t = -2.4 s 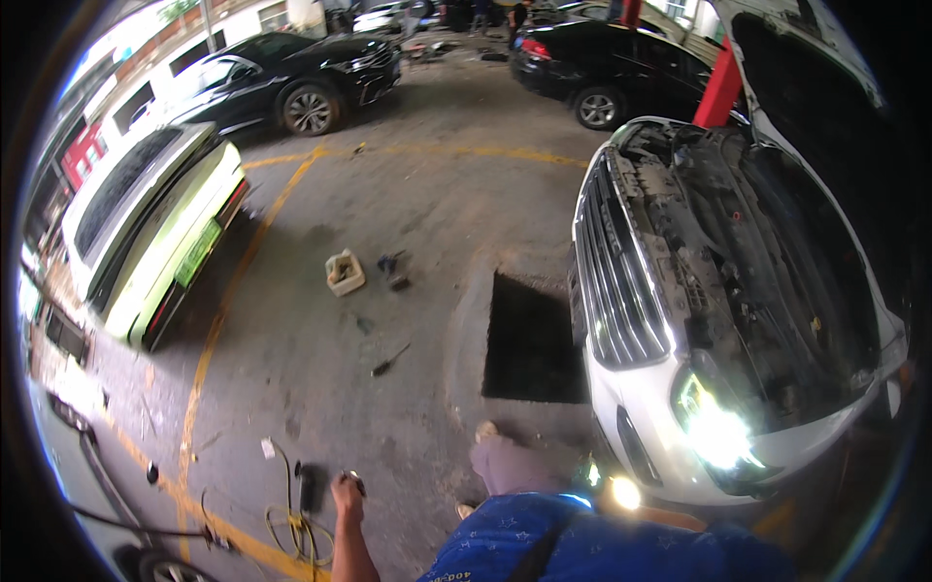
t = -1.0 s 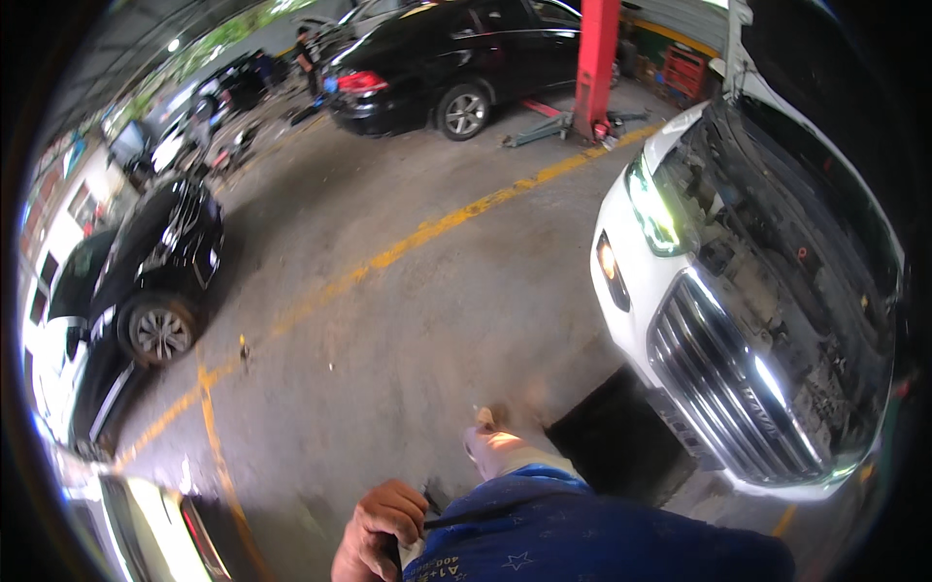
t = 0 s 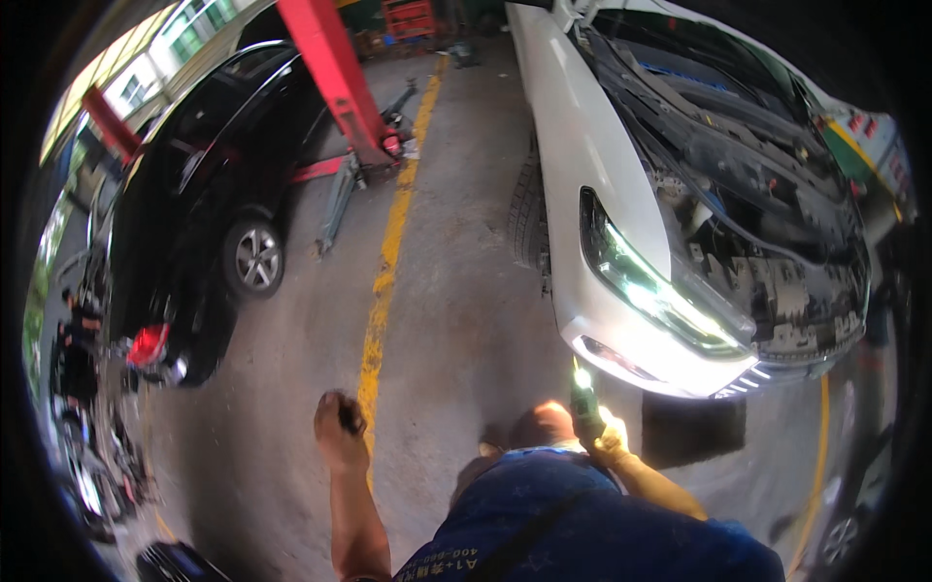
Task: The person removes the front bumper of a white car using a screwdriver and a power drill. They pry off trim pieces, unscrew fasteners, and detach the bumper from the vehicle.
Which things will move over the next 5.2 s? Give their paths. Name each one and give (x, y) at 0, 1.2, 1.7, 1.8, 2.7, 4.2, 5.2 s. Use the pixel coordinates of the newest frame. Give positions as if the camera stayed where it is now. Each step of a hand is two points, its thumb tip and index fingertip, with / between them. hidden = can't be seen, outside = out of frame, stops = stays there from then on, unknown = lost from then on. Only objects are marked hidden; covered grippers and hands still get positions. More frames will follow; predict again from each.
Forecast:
green cordless drill: (585, 404) (476, 237) (499, 193) (498, 190) (503, 187) (508, 222) (505, 196)
black wheel arch trim: (545, 240) (540, 187) (540, 176) (537, 173) (527, 162) (516, 161) (508, 155)
left hand: (332, 394)/(349, 406) (537, 181)/(541, 184) (539, 180)/(537, 179) (535, 181)/(532, 178) (521, 180)/(522, 181) (509, 172)/(509, 178) (500, 157)/(502, 170)
right hand: (582, 432)/(586, 418) (461, 225)/(480, 234) (485, 196)/(513, 197) (486, 194)/(512, 194) (488, 193)/(514, 191) (510, 228)/(525, 223) (502, 205)/(517, 201)

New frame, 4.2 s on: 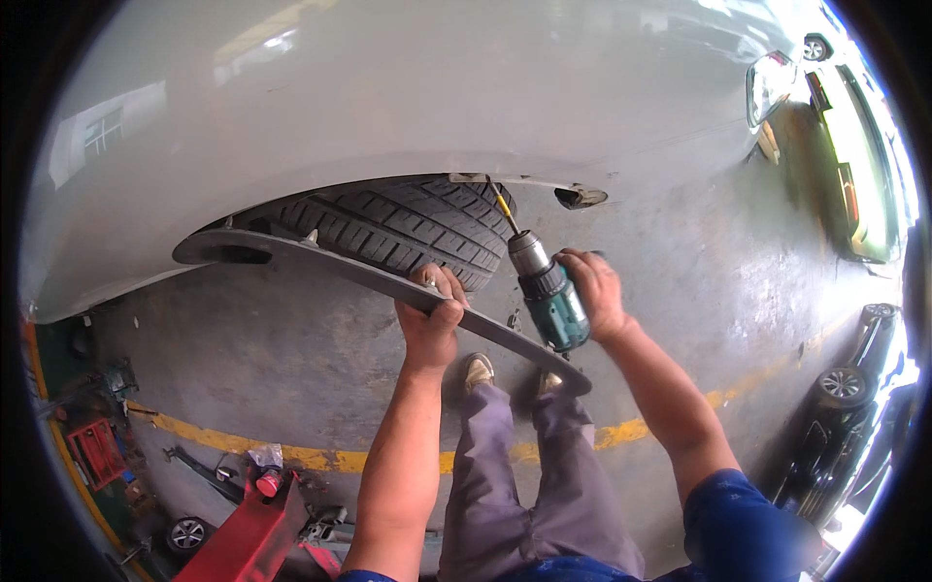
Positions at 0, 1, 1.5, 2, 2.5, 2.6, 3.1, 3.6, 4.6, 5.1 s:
green cordless drill: (548, 295) (473, 308) (473, 309) (473, 310) (464, 314) (466, 313) (477, 314) (474, 320) (554, 326) (598, 337)
black wheel arch trim: (393, 287) (400, 315) stops
left hand: (459, 304)/(443, 305) (435, 346)/(438, 327) (443, 348)/(443, 329) (439, 353)/(440, 334) (410, 269)/(427, 253) (432, 236)/(456, 237) (475, 238)/(486, 249) (436, 175)/(464, 185) (487, 173)/(502, 181) (456, 340)/(467, 340)
right hand: (559, 290)/(560, 254) (493, 314)/(493, 276) (496, 320)/(498, 279) (496, 324)/(498, 281) (484, 328)/(486, 278) (486, 329)/(487, 277) (497, 331)/(494, 275) (503, 330)/(497, 282) (560, 307)/(560, 275) (574, 306)/(578, 286)

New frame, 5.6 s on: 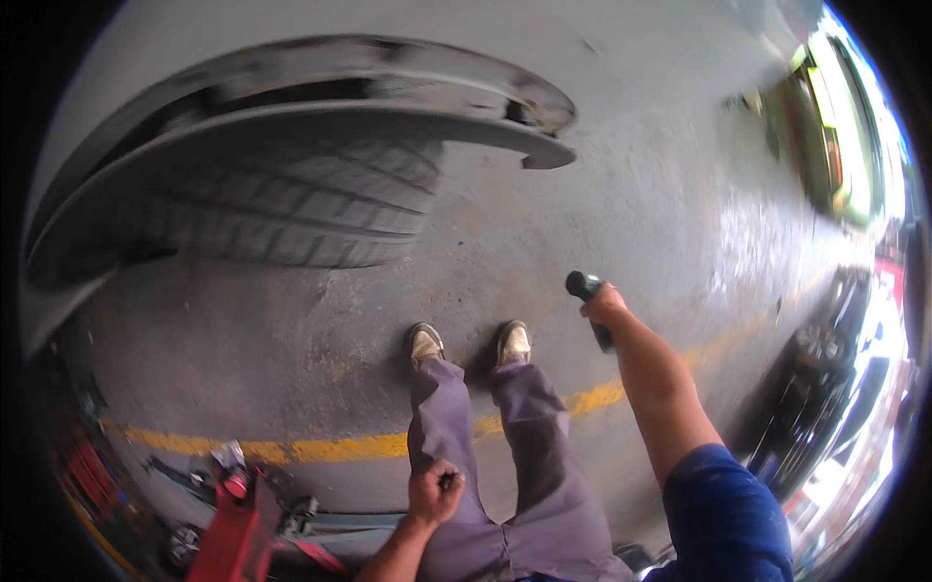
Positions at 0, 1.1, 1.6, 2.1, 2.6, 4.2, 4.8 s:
left hand: (464, 477)/(457, 479) (573, 310)/(542, 310) (602, 234)/(566, 231) (773, 90)/(759, 86) (701, 66)/(689, 69) outside unknown
right hand: (585, 311)/(601, 289) (718, 414)/(717, 410) (704, 383)/(698, 383) (793, 266)/(788, 267) (809, 124)/(806, 126) unknown

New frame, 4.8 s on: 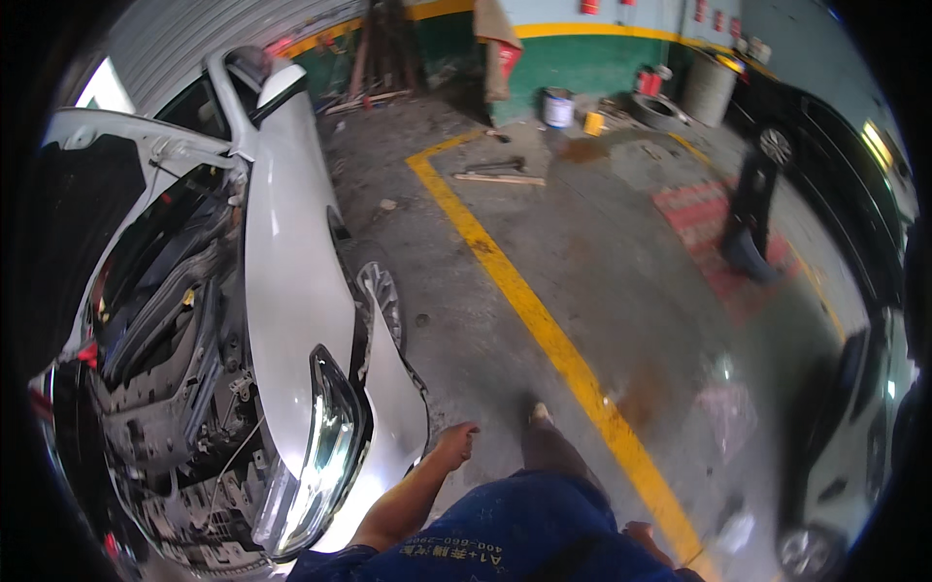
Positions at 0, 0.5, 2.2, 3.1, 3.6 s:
left hand: (470, 426)/(473, 435) (406, 309)/(410, 311) (271, 82)/(268, 81) (285, 76)/(285, 75) (282, 73)/(282, 72)
right hand: (622, 530)/(622, 529) (585, 265)/(585, 263) (273, 87)/(265, 88) (195, 144)/(195, 154) (195, 174)/(196, 184)

